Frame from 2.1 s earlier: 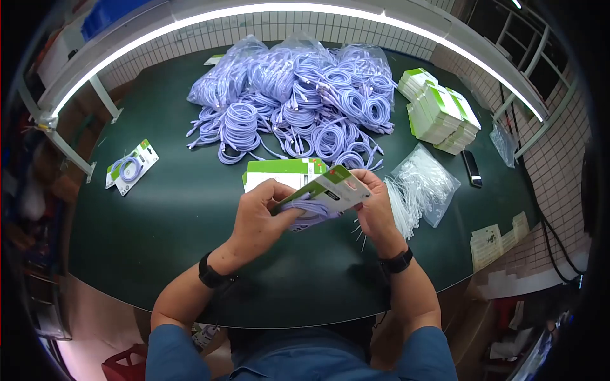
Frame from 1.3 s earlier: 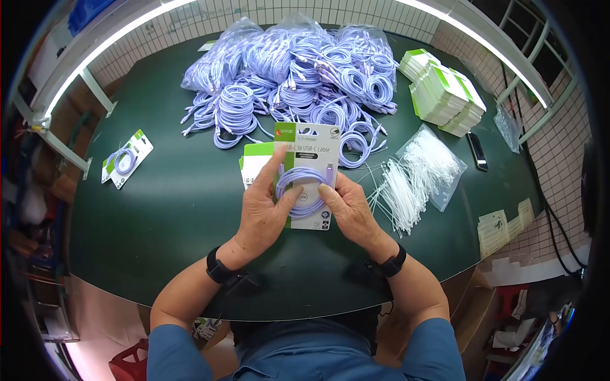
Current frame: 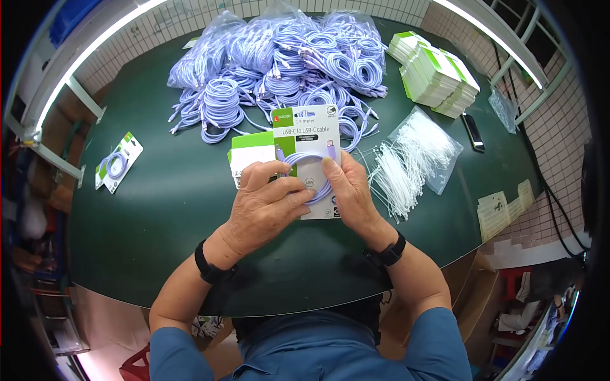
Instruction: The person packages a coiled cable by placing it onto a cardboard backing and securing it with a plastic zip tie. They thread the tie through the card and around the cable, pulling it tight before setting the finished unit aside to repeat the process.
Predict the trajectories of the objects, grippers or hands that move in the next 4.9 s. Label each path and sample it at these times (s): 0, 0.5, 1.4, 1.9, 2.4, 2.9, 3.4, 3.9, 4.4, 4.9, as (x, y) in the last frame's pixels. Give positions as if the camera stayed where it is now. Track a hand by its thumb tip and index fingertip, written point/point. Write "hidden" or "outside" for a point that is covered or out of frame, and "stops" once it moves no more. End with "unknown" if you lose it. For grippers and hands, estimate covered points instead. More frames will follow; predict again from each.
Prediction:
green and white backing card: (308, 162) (311, 164) (298, 155) (290, 190) (291, 185) (284, 173) (292, 179) (292, 178) (291, 181) (296, 192)
coiled lavender cable: (307, 177) (309, 178) (287, 163) (285, 200) (292, 186) (288, 183) (293, 186) (293, 186) (294, 189) (303, 203)
white zip tie: hidden hidden hidden hidden hidden hidden hidden hidden (351, 157) (365, 161)
left hand: (299, 209)/(308, 192) (305, 210)/(310, 203) (269, 167)/(263, 149) (277, 195)/(278, 145) (282, 180)/(278, 149) (279, 178)/(281, 158) (284, 187)/(281, 170) (285, 187)/(282, 170) (286, 189)/(283, 173) (293, 198)/(298, 186)
right hand: (326, 158)/(310, 150) (327, 163)/(315, 158) (304, 181)/(304, 156) (308, 188)/(309, 148) (302, 189)/(307, 173) (357, 163)/(356, 150) (363, 162)/(372, 157) (362, 154)/(369, 153) (362, 156)/(367, 156) (384, 157)/(388, 154)

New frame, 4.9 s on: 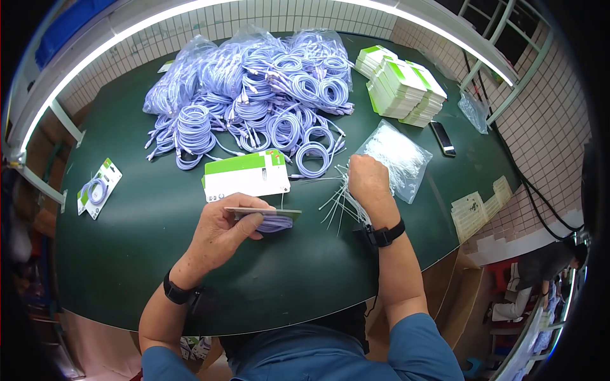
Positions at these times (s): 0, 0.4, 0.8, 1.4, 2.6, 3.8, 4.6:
green and white backing card: (265, 214) (260, 218) (240, 194) (230, 200) (236, 208) (265, 218) (276, 212)
white zip tie: (334, 178) (313, 173) (294, 177) (286, 235) (273, 234) hidden (279, 209)
left hand: (262, 220)/(266, 209) (260, 232)/(263, 215) (252, 218)/(248, 204) (243, 226)/(226, 224) (257, 236)/(237, 233) (246, 186)/(256, 181) (269, 205)/(273, 190)
right hand: (351, 173)/(355, 170) (309, 170)/(310, 170) (299, 176)/(299, 179) (275, 235)/(274, 231) (269, 238)/(264, 231) (279, 213)/(265, 213) (280, 201)/(279, 199)

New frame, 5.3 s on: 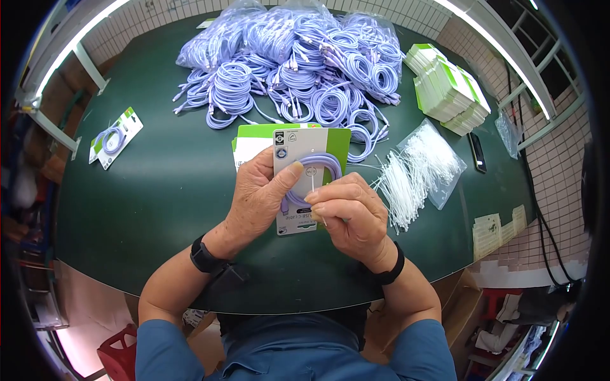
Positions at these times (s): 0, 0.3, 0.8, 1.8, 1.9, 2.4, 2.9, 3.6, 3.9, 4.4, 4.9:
green and white backing card: (309, 179) (309, 179) (309, 184) (313, 194) (313, 194) (313, 194) (312, 194) (311, 200) (310, 203) (324, 210) (323, 211)
coiled lavender cable: (312, 179) (311, 179) (311, 184) (313, 196) (313, 195) (313, 195) (312, 196) (312, 202) (313, 206) (325, 214) (324, 216)
white zip tie: (314, 190) (314, 195) (314, 209) (323, 184) (323, 184) (322, 186) (321, 186) (317, 188) (319, 186) (330, 201) (330, 204)
left hand: (297, 166)/(306, 148) (295, 163)/(304, 148) (298, 170)/(307, 153) (306, 183)/(313, 166) (305, 183)/(313, 166) (305, 184)/(312, 167) (305, 185)/(312, 169) (310, 189)/(314, 170) (310, 192)/(313, 173) (317, 204)/(323, 182) (319, 208)/(321, 188)
right hand: (311, 208)/(320, 207) (311, 213)/(320, 213) (311, 201)/(317, 198) (327, 192)/(326, 188) (326, 191)/(327, 188) (326, 187)/(331, 185) (327, 183)/(329, 181) (326, 187)/(323, 186) (326, 184)/(326, 174) (337, 176)/(330, 178) (340, 187)/(331, 183)

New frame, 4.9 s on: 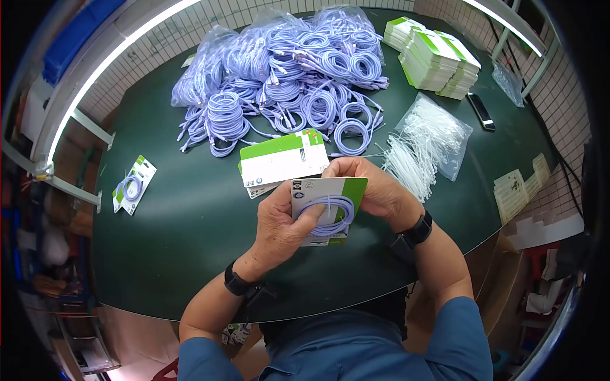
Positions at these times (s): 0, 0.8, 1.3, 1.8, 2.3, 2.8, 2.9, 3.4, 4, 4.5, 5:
green and white backing card: (325, 211) (327, 211) (324, 213) (308, 206) (303, 195) (296, 189) (295, 189) (297, 190) (288, 186) (292, 175) (300, 182)
coiled lavender cable: (327, 215) (328, 216) (323, 217) (310, 206) (303, 190) (297, 184) (297, 184) (297, 183) (290, 182) (295, 174) (300, 180)
white zip tie: (329, 203) (331, 204) (325, 202) (314, 185) (295, 172) (289, 165) (288, 165) (288, 164) (280, 163) (275, 164) (281, 170)
left hand: (320, 208)/(318, 189) (321, 210)/(319, 190) (322, 209)/(317, 188) (308, 188)/(300, 171) (292, 177)/(287, 156) (284, 171)/(276, 154) (283, 171)/(274, 154) (281, 167)/(276, 149) (274, 167)/(264, 152) (270, 171)/(259, 160) (284, 178)/(275, 157)
right hand: (333, 185)/(327, 183) (331, 183)/(329, 183) (321, 171)/(326, 173) (327, 154)/(326, 156) (319, 168)/(303, 168) (306, 182)/(302, 172) (304, 187)/(301, 173) (308, 190)/(305, 177) (316, 182)/(307, 173) (329, 169)/(322, 149) (329, 170)/(331, 166)

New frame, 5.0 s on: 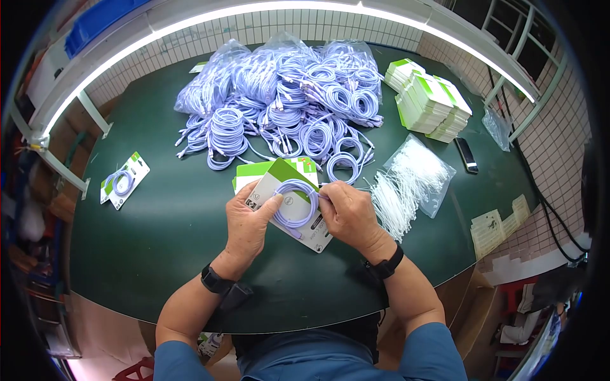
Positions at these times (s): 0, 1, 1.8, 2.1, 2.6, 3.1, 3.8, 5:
green and white backing card: (294, 205) (297, 206) (296, 204) (301, 209) (309, 217) (301, 219) (297, 220) (297, 208)
coiled lavender cable: (295, 203) (296, 205) (295, 207) (300, 211) (307, 219) (302, 218) (299, 217) (299, 202)
white zip tie: (278, 191) (281, 193) hidden hidden hidden (291, 203) (290, 199) (297, 185)
left hand: (280, 199)/(273, 179) (279, 201)/(272, 180) (279, 204)/(269, 183) (285, 207)/(277, 185) (295, 215)/(290, 193) (291, 210)/(287, 193) (289, 206)/(281, 186) (293, 203)/(288, 185)
right hand: (322, 197)/(325, 194) (326, 199)/(331, 196) (319, 200)/(321, 185) (318, 212)/(316, 200) (325, 221)/(333, 210) (323, 231)/(327, 213) (313, 217)/(312, 211) (311, 204)/(318, 190)

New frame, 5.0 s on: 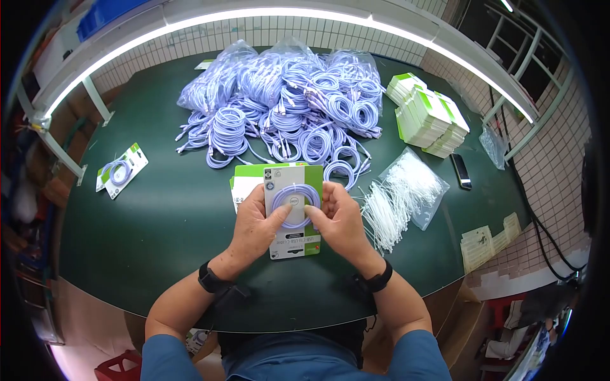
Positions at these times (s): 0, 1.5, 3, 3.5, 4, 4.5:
green and white backing card: (294, 211) (130, 177) stops
coiled lavender cable: (295, 206) (126, 179) stops
coiled lavender cable: (229, 119) (229, 119) (276, 157) (292, 232) (291, 235) (286, 228)
left hand: (290, 206)/(286, 188) (130, 182)/(133, 180) (258, 132)/(265, 140) (286, 197)/(297, 208) (291, 223)/(298, 220) (286, 212)/(270, 230)
right hand: (307, 208)/(315, 195) (310, 209)/(314, 203) (305, 209)/(306, 208) (304, 208)/(299, 213) (300, 211)/(295, 210) (306, 216)/(296, 215)

